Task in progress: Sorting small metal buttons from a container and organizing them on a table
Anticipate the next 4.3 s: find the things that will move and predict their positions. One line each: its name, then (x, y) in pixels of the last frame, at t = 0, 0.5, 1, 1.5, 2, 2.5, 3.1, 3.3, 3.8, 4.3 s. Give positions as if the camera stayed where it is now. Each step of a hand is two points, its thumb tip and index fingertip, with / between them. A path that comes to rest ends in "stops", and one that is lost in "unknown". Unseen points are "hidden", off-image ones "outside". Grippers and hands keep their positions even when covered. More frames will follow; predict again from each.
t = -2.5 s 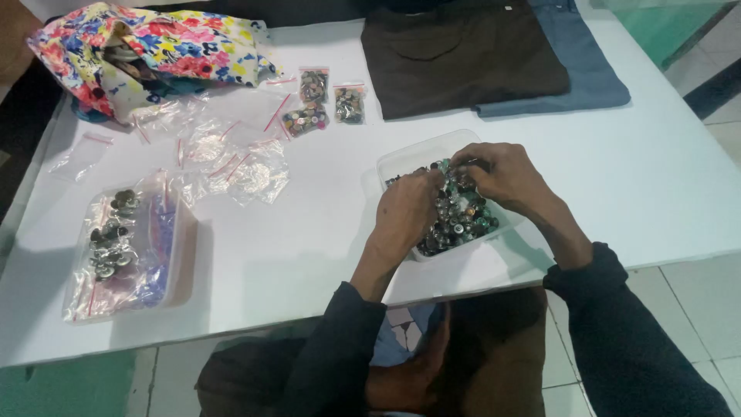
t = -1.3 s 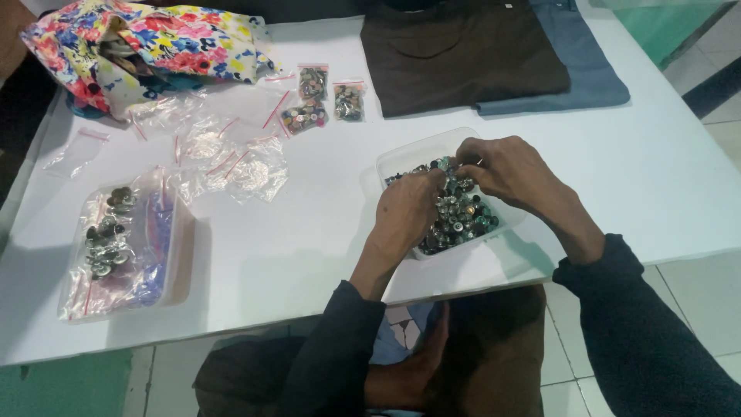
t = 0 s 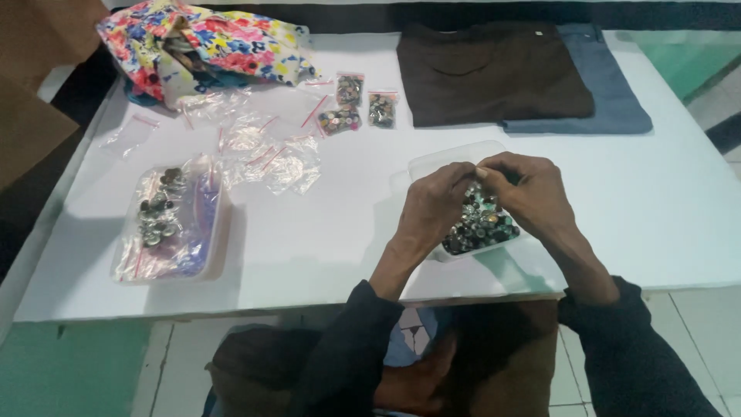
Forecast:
small bunch of metal buttons: (479, 173) (337, 213) (338, 218) (337, 218) (337, 219) (335, 216) (336, 218) (337, 218) stops
left hand: (469, 179)/(477, 171) (331, 217)/(332, 210) (329, 224)/(327, 198) (324, 224)/(325, 197) (327, 222)/(324, 197) (327, 214)/(322, 196) (326, 215)/(321, 196) (328, 221)/(322, 196) (322, 213)/(322, 196) (458, 210)/(477, 201)
right hand: (478, 172)/(471, 168) (335, 211)/(338, 208) (335, 228)/(336, 195) (335, 227)/(334, 198) (335, 225)/(333, 202) (334, 218)/(334, 202) (336, 227)/(338, 204) (341, 224)/(341, 206) (345, 231)/(348, 201) (493, 204)/(474, 199)

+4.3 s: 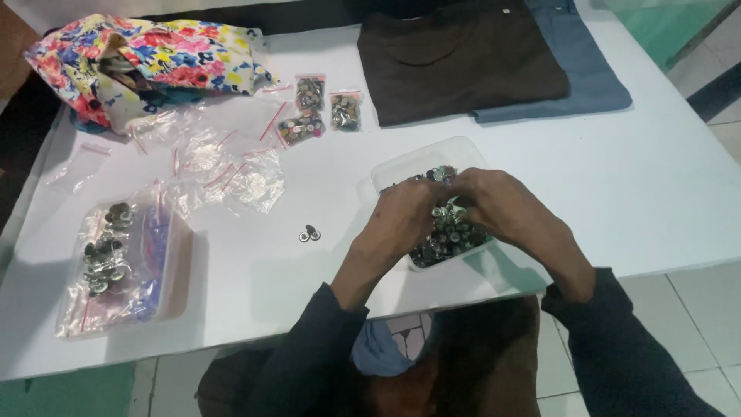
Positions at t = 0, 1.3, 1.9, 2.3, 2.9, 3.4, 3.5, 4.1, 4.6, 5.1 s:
left hand: (431, 209)/(450, 198) (432, 200)/(438, 193) (437, 197)/(447, 181) (440, 193)/(449, 179) (442, 198)/(446, 188) (439, 190)/(445, 181) (441, 191)/(447, 181) (429, 200)/(436, 190) (431, 203)/(436, 186) (435, 194)/(435, 174)
right hand: (466, 201)/(447, 197) (468, 217)/(462, 208) (462, 190)/(456, 190) (463, 180)/(454, 180) (458, 195)/(448, 184) (461, 188)/(450, 178) (460, 183)/(450, 173) (459, 201)/(452, 195) (451, 194)/(442, 184) (456, 192)/(447, 177)

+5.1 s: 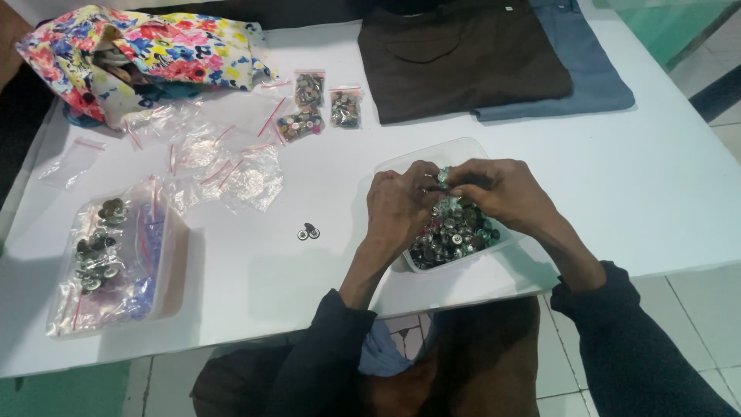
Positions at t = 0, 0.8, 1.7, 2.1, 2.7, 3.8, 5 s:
small bunch of dark metal buttons: (445, 189) (315, 267) (296, 244) (301, 247) stops
left hand: (436, 194)/(436, 174) (311, 270)/(309, 267) (298, 249)/(293, 232) (289, 254)/(278, 225) (292, 255)/(279, 219) (413, 222)/(428, 204) (413, 192)/(417, 184)
right hand: (457, 192)/(448, 177) (315, 267)/(311, 259) (295, 251)/(296, 224) (306, 251)/(305, 217) (300, 252)/(297, 216) (435, 197)/(426, 197) (441, 206)/(433, 199)

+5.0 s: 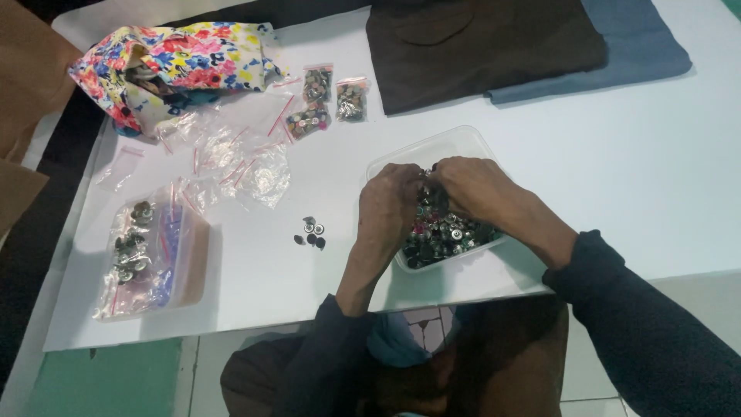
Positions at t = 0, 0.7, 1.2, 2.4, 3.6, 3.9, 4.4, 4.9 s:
right hand: (448, 197)/(440, 189) (440, 200)/(449, 199) (436, 163)/(428, 162) (446, 192)/(435, 178) (428, 164)/(421, 165) (440, 182)/(423, 171) (441, 185)/(434, 177) (434, 190)/(430, 179)

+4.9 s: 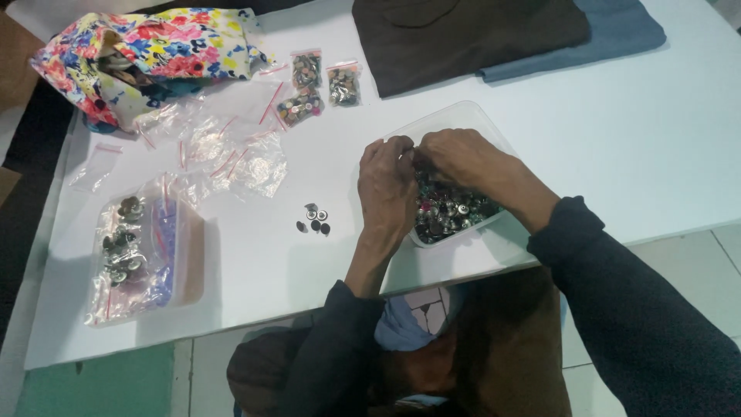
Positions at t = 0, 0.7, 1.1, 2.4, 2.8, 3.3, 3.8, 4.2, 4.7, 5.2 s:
small bunch of metal buttons: (315, 213) (315, 213) (315, 213) (315, 213) (309, 214) (302, 217) (289, 226) stops
left hand: (408, 158)/(411, 149) (412, 162)/(419, 152) (411, 161)/(417, 155) (309, 239)/(307, 233) (307, 235)/(295, 211) (311, 229)/(300, 206) (252, 210)/(241, 189) (245, 184)/(251, 186) (231, 177)/(226, 170) (234, 170)/(217, 166)
right hand: (436, 169)/(430, 159) (441, 150)/(437, 142) (450, 161)/(438, 150) (332, 238)/(321, 229) (315, 235)/(313, 193) (308, 234)/(304, 204) (291, 194)/(297, 188) (257, 174)/(256, 160) (253, 158)/(246, 156) (251, 156)/(248, 157)

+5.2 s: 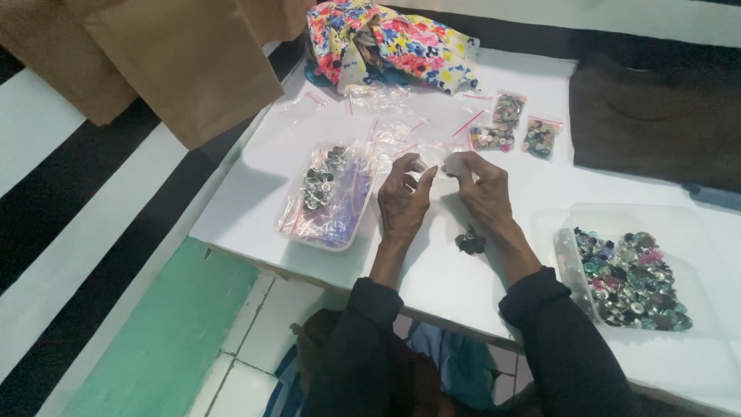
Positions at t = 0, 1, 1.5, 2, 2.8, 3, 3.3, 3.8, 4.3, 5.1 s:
small clear zip bag with red seal: (441, 168) (434, 181) (435, 183) (436, 180) (432, 157) (436, 178) (463, 207) (463, 250) (417, 270) (432, 264)
left hand: (435, 169)/(420, 159) (432, 178)/(432, 177) (425, 171)/(429, 175) (430, 177)/(433, 179) (419, 175)/(426, 173) (416, 188)/(421, 188) (462, 223)/(450, 178) (450, 253)/(455, 252) (410, 266)/(415, 259) (435, 247)/(437, 242)
right hand: (451, 164)/(448, 164) (428, 174)/(435, 167) (441, 171)/(442, 168) (446, 175)/(437, 169) (435, 186)/(424, 177) (448, 220)/(440, 195) (485, 220)/(471, 216) (483, 256)/(468, 249) (476, 253)/(476, 233) (500, 248)/(490, 239)

